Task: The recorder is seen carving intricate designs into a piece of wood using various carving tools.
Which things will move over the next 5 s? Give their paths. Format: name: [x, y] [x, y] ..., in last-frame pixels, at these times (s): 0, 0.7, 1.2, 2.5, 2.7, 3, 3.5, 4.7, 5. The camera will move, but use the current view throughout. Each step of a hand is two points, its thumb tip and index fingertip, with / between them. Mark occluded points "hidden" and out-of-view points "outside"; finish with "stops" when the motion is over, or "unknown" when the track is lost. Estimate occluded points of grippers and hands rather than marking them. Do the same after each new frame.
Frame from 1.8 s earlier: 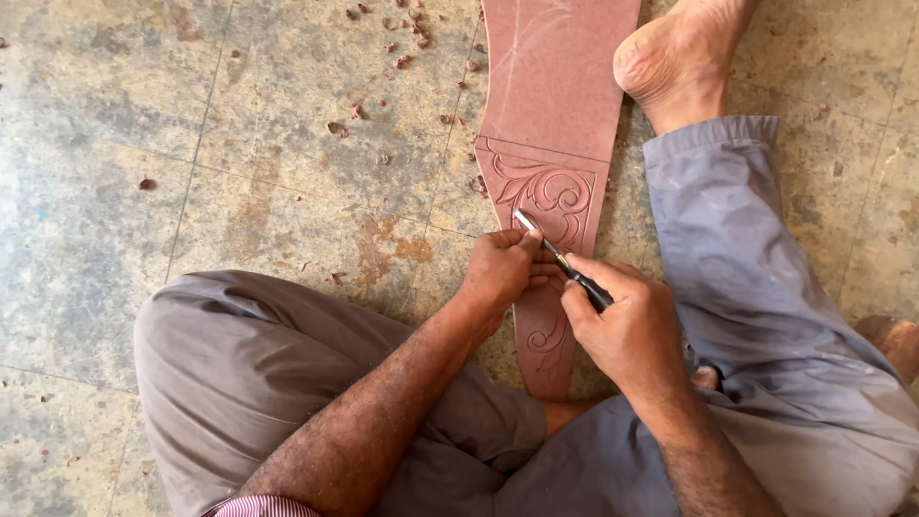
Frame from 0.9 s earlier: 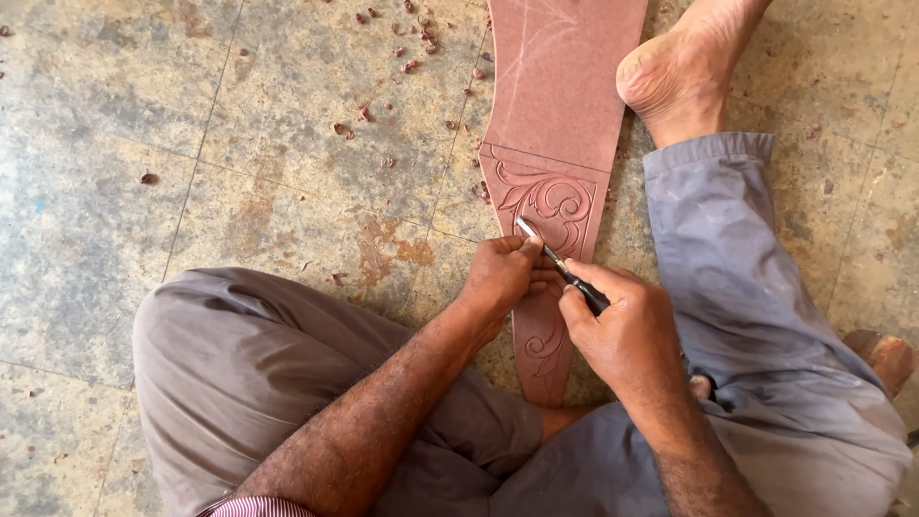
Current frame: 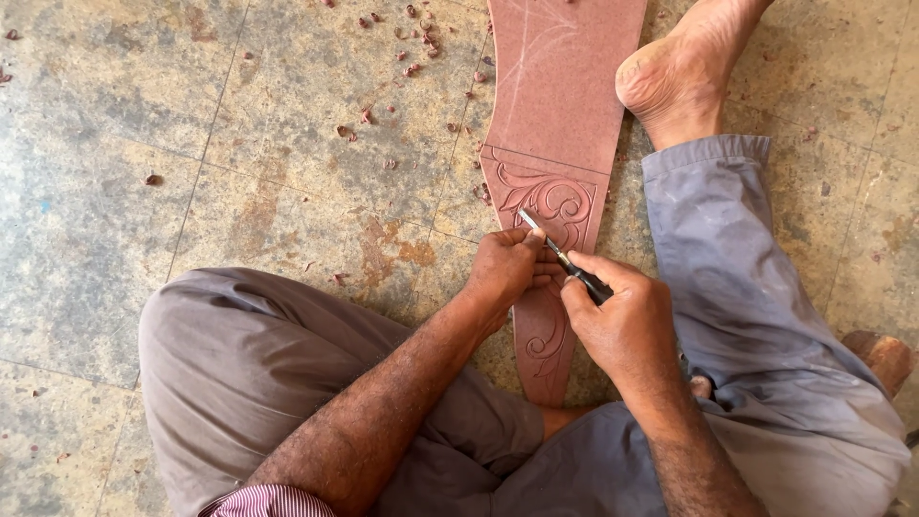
dark-handled carving chisel: [567, 263] [564, 261] [563, 256] [568, 253] [569, 253] [574, 239] [569, 248] [641, 250] [636, 267]
left hand: [539, 230]/[553, 245] [538, 231]/[552, 246] [537, 227]/[552, 244] [538, 228]/[554, 245] [539, 225]/[553, 244] [543, 221]/[557, 241] [538, 223]/[552, 240] [509, 260]/[516, 219] [513, 247]/[526, 199]
right hand: [572, 278]/[575, 250] [568, 274]/[570, 248] [569, 269]/[571, 244] [573, 270]/[574, 246] [575, 270]/[576, 244] [584, 252]/[577, 232] [577, 266]/[572, 241] [649, 269]/[645, 246] [638, 284]/[635, 262]

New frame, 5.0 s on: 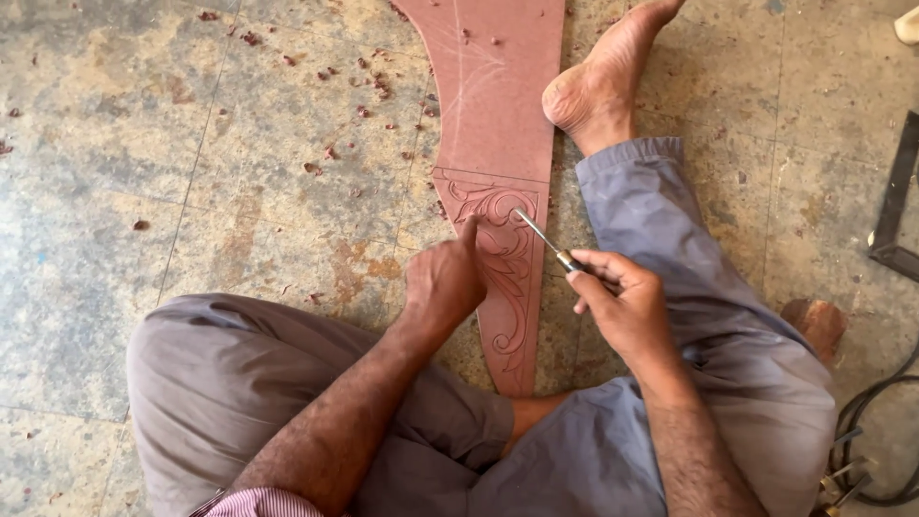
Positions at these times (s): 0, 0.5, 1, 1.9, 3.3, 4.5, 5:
dark-handled carving chisel: [569, 260] [563, 260] [576, 252] [586, 241] [347, 84] [451, 142] [463, 141]
left hand: [462, 260]/[469, 216] [468, 265]/[474, 226] [485, 218]/[473, 143] [417, 186]/[384, 130] [404, 156]/[405, 137] [456, 203]/[458, 192] [462, 202]/[463, 189]
right hand: [572, 275]/[568, 256] [567, 275]/[564, 253] [579, 265]/[576, 246] [587, 253]/[585, 236] [434, 277]/[445, 233] [510, 83]/[506, 102] unknown

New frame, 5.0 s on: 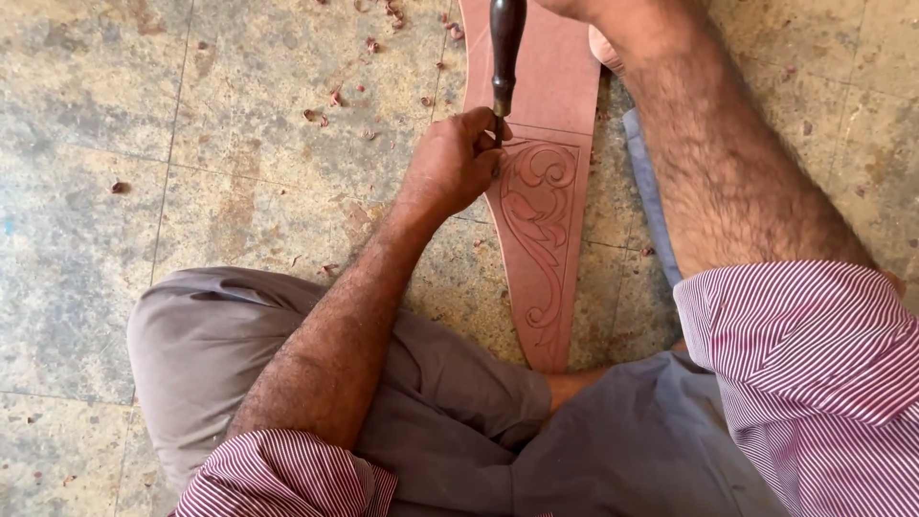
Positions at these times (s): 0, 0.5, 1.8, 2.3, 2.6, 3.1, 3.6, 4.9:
dark-handled carving chisel: [503, 83] [512, 82] [512, 93] [514, 90] [511, 96] [508, 96] [484, 97] [436, 106]
left hand: [500, 153]/[501, 138] [498, 150]/[504, 136] [493, 156]/[497, 144] [488, 159]/[497, 144] [491, 162]/[498, 149] [488, 161]/[495, 155] [492, 159]/[494, 152] [472, 161]/[470, 151]

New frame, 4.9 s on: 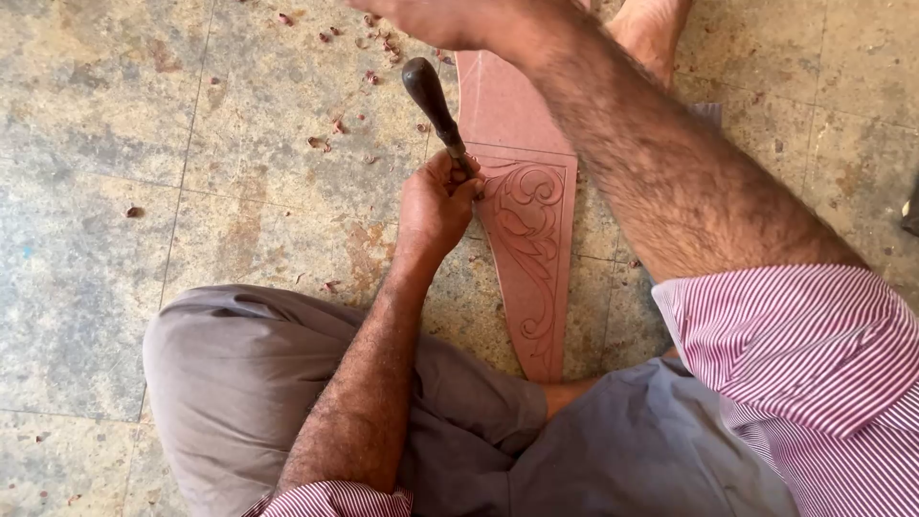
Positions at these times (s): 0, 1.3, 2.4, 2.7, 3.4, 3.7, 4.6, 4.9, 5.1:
dark-handled carving chisel: [444, 126] [464, 150] [460, 167] [454, 156] [462, 160] [465, 162] [476, 174] [479, 178] [472, 169]
left hand: [478, 181]/[477, 170] [483, 187]/[480, 177] [485, 188]/[477, 184] [487, 189]/[479, 177] [482, 190]/[473, 178] [492, 188]/[482, 174] [486, 195]/[480, 200] [492, 187]/[483, 186] [492, 187]/[485, 173]
right hand: outside/[397, 7] [360, 82]/[386, 104] [346, 107]/[382, 130] [302, 21]/[366, 89] [359, 135]/[396, 157] [317, 65]/[385, 106] [337, 120]/[397, 152] [336, 91]/[403, 132] [317, 55]/[408, 109]

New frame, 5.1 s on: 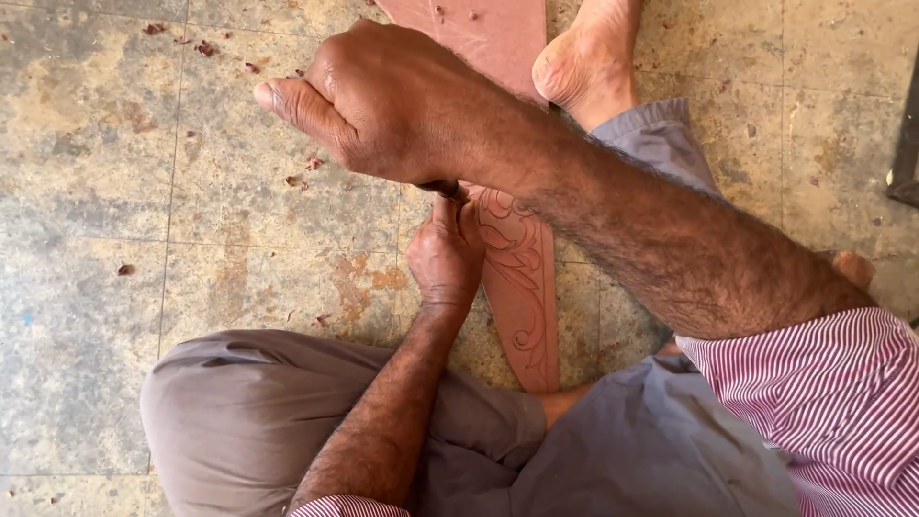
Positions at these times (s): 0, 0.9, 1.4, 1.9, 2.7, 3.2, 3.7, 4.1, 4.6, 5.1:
dark-handled carving chisel: [447, 188] [502, 223] [536, 244] [539, 247] [536, 232] [557, 198] [635, 302] [623, 280] stops
left hand: [469, 203]/[460, 191] [462, 207]/[466, 223] [489, 236]/[494, 256] [510, 235]/[528, 248] [512, 229]/[534, 241] [494, 240]/[490, 251] [477, 217]/[461, 221] [474, 215]/[463, 212] [469, 223]/[484, 212] [482, 225]/[462, 220]
right hand: [270, 103]/[370, 144] [418, 168]/[448, 186] [550, 259]/[541, 239] [556, 267]/[546, 236] [558, 251]/[543, 223] [584, 221]/[564, 198] [637, 323]/[641, 296] [623, 302]/[626, 278] [622, 297]/[625, 276] [627, 294]/[632, 275]

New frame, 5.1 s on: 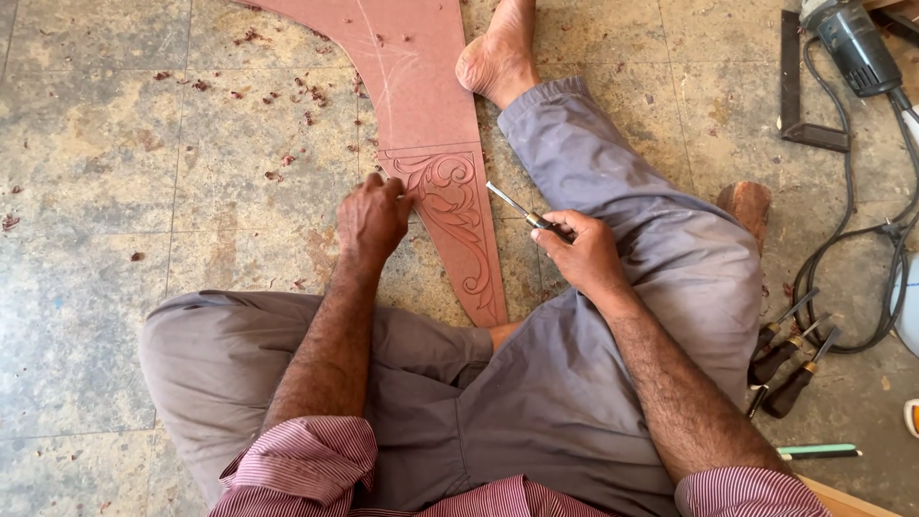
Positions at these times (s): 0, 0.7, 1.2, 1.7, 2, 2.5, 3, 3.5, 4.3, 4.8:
dark-handled carving chisel: [536, 220] [539, 208] [528, 215] [464, 155] [417, 127] [408, 121] [414, 125] [403, 126] [423, 127] [429, 128]
left hand: [411, 198]/[394, 197] [499, 315]/[491, 296] [516, 317]/[510, 290] [430, 184]/[424, 175] [424, 177]/[426, 159] [417, 173]/[419, 152] [424, 177]/[420, 152] [419, 181]/[415, 163] [425, 180]/[420, 162] [425, 181]/[423, 165]
right hand: [536, 235]/[540, 220] [541, 222]/[540, 215] [531, 227]/[530, 221] [476, 154]/[473, 153] [394, 91]/[399, 72] [345, 53]/[380, 67] [346, 54]/[362, 74] [332, 40]/[345, 62] [369, 25]/[377, 57] [409, 18]/[400, 47]

